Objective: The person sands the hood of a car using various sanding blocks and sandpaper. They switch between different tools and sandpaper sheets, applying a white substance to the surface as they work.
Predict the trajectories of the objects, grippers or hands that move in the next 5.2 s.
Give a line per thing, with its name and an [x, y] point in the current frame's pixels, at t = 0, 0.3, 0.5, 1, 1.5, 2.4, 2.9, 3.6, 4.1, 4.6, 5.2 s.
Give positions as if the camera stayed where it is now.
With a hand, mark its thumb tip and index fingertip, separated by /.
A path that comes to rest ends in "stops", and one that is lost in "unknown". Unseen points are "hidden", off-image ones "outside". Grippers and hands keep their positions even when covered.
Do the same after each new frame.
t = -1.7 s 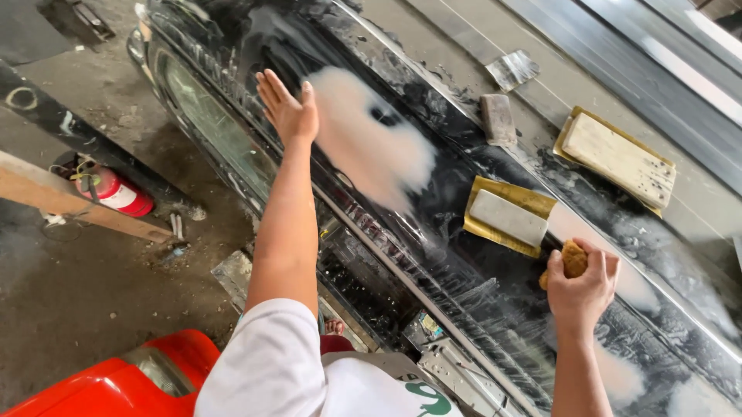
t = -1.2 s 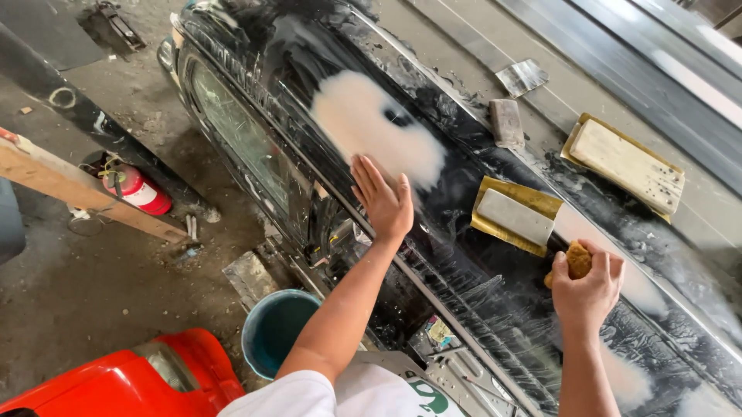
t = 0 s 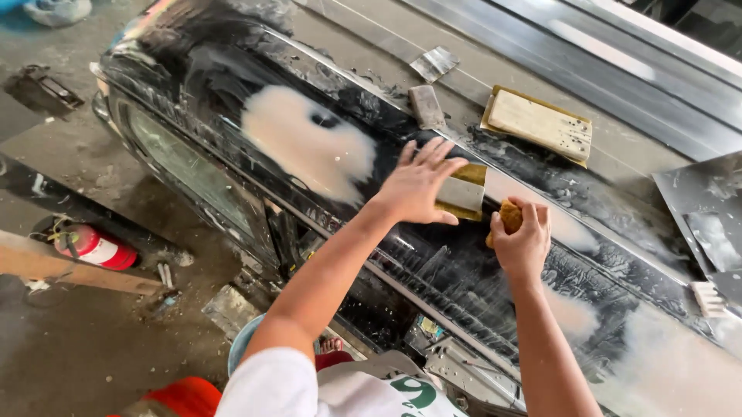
yellow sponge: [509, 218] [509, 217] [509, 217] [517, 228] [341, 107] [451, 170] stops
small gray sanding block with yellow-backed sandpaper: [461, 192] [463, 194] [462, 196] [350, 159] [298, 122] [263, 94] [295, 115] [300, 120] [295, 111] [261, 97] [308, 117]
left hand: [454, 225]/[463, 159] [452, 223]/[475, 187] [453, 214]/[470, 191] [361, 163]/[362, 147] [317, 120]/[312, 109] [283, 86]/[274, 80] [303, 112]/[301, 103] [307, 108]/[299, 98] [313, 107]/[305, 94] [280, 87]/[274, 77] [319, 112]/[319, 102]
right hand: [497, 215]/[512, 199] [496, 216]/[511, 200] [496, 215]/[511, 200] [509, 222]/[512, 208] [331, 75]/[334, 108] [438, 165]/[444, 163] stops

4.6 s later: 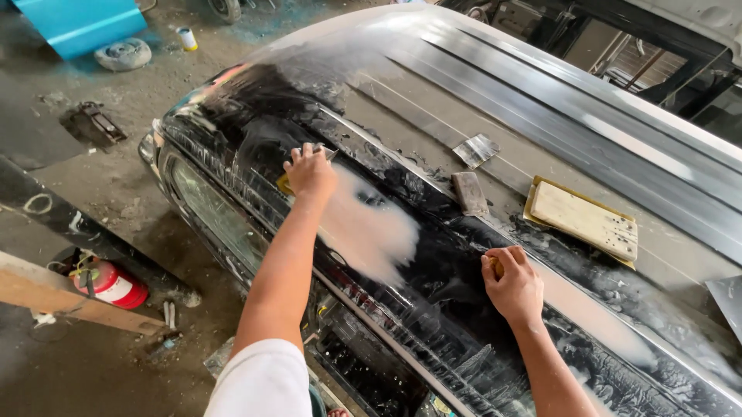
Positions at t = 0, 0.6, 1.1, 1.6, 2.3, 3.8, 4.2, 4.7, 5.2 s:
yellow sponge: [496, 268] [495, 264] [496, 268] [497, 264] [497, 263] [494, 260] [495, 262] [494, 260] [649, 399]
small gray sanding block with yellow-backed sandpaper: [306, 169] [349, 191] [297, 170] [314, 182] [276, 172] [307, 237] [342, 274] [333, 236] [464, 296]
left hand: [329, 166]/[324, 155] [366, 193]/[365, 182] [325, 171]/[321, 158] [337, 182]/[333, 171] [300, 169]/[294, 159] [324, 224]/[313, 221] [358, 259]/[351, 256] [357, 245]/[340, 232] [470, 323]/[477, 304]
right hand: [483, 257]/[487, 254] [483, 257]/[488, 254] [484, 257]/[488, 255] [484, 257]/[488, 254] [484, 257]/[486, 253] [482, 255]/[487, 253] [483, 255]/[488, 253] [485, 252]/[489, 251] [618, 343]/[602, 336]

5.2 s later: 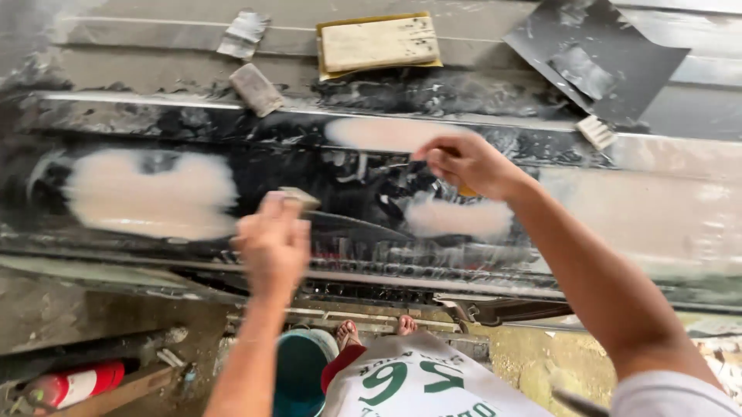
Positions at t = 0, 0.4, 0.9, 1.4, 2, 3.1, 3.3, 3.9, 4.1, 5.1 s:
yellow sponge: [466, 188] [540, 178] [618, 168] [584, 163] [583, 164] [580, 166] [577, 168] [578, 166] [580, 164] [574, 167]
small gray sanding block with yellow-backed sandpaper: [292, 204] [371, 188] [385, 186] [468, 208] [368, 182] [510, 229] [372, 194] [451, 203] [424, 179] [454, 230]
left hand: [313, 223]/[309, 203] [375, 209]/[384, 201] [389, 210]/[395, 195] [454, 229]/[466, 214] [396, 204]/[400, 188] [499, 237]/[510, 225] [392, 208]/[400, 193] [448, 212]/[476, 200] [438, 199]/[454, 184] [463, 244]/[452, 225]
right hand: [424, 157]/[413, 159] [453, 169]/[462, 205] [594, 158]/[598, 165] [566, 158]/[572, 156] [566, 158]/[575, 156] [570, 161]/[575, 161] stops

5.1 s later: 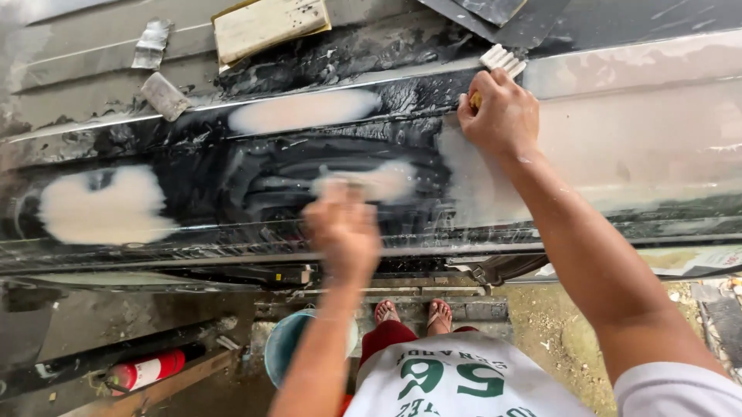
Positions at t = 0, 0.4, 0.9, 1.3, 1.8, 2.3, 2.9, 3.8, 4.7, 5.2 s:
small gray sanding block with yellow-backed sandpaper: [344, 193] [304, 209] [414, 218] [365, 218] [309, 238] [319, 236] [404, 221] [381, 188] [326, 171] [417, 170]
left hand: [359, 206]/[339, 189] [314, 215]/[297, 199] [390, 213]/[410, 206] [340, 237]/[331, 218] [317, 248]/[316, 241] [315, 243]/[313, 235] [391, 228]/[384, 208] [385, 199]/[391, 185] [347, 189]/[348, 168] [408, 184]/[410, 167]

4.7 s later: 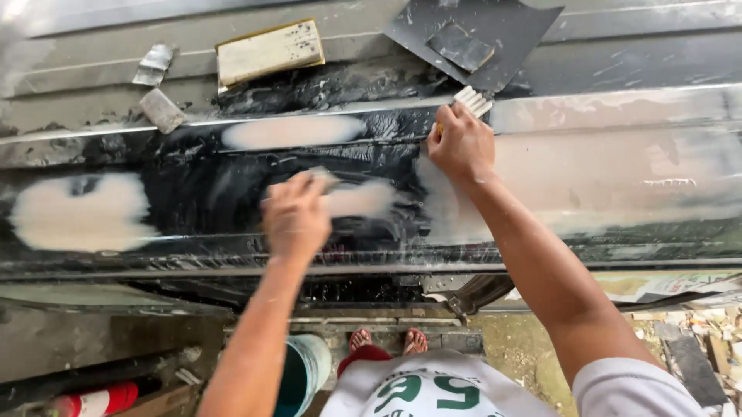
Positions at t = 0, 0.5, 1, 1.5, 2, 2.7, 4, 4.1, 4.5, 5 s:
yellow sponge: [438, 130] [440, 131] [442, 132] [440, 130] [442, 131] [449, 128] [457, 126] stops
small gray sanding block with yellow-backed sandpaper: [312, 185] [396, 190] [390, 205] [328, 194] [250, 161] [273, 120] [288, 113] [262, 123] [288, 115] [215, 124]
left hand: [330, 204]/[332, 184] [387, 202]/[390, 187] [396, 220]/[395, 203] [336, 213]/[333, 194] [276, 168]/[274, 154] [283, 133]/[290, 125] [290, 119]/[306, 114] [267, 126]/[278, 118] [295, 120]/[308, 114] [223, 125]/[235, 117]
right hand: [438, 132]/[444, 129] [435, 131]/[442, 127] [435, 129]/[444, 126] [433, 130]/[442, 126] [433, 126]/[443, 124] [439, 125]/[447, 124] [447, 126]/[452, 123] [446, 125]/[453, 123] [448, 122]/[453, 121] [452, 120]/[456, 121]

